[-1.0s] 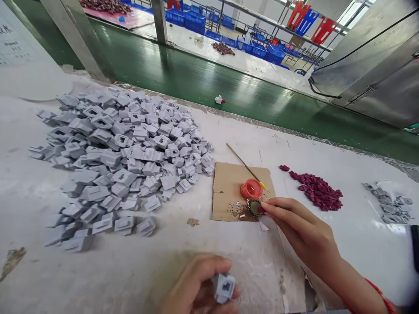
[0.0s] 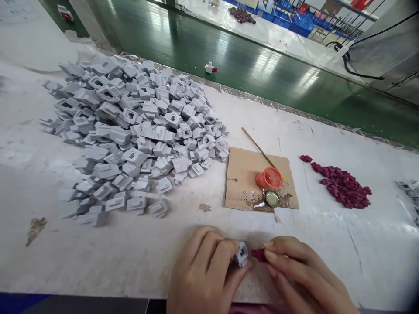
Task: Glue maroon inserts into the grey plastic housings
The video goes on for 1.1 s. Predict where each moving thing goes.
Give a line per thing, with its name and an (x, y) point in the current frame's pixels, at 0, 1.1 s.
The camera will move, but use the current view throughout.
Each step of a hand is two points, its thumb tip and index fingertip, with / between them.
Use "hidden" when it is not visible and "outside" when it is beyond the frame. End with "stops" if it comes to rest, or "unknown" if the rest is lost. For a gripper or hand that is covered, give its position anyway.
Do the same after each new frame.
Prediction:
grey plastic housing: (241, 254) (267, 109)
maroon insert: (259, 255) (276, 110)
left hand: (245, 258)/(239, 254) (303, 95)/(284, 99)
right hand: (279, 268)/(267, 259) (321, 160)/(318, 155)

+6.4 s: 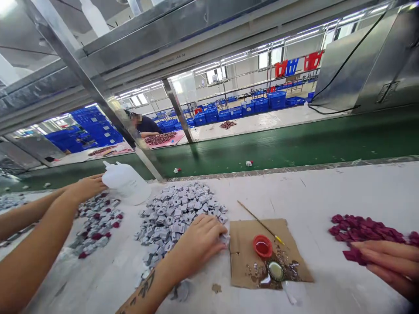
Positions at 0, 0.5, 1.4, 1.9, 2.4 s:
grey plastic housing: (225, 238) outside outside outside outside
maroon insert: hidden (283, 275) (273, 269) (272, 276) outside
left hand: (223, 247)/(226, 239) outside/(224, 300) outside outside outside

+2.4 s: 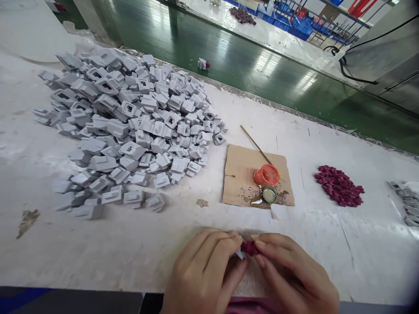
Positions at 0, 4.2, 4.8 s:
maroon insert: hidden (293, 198) (280, 194)
right hand: (263, 259)/(255, 251) (303, 205)/(297, 195) (295, 202)/(281, 191)

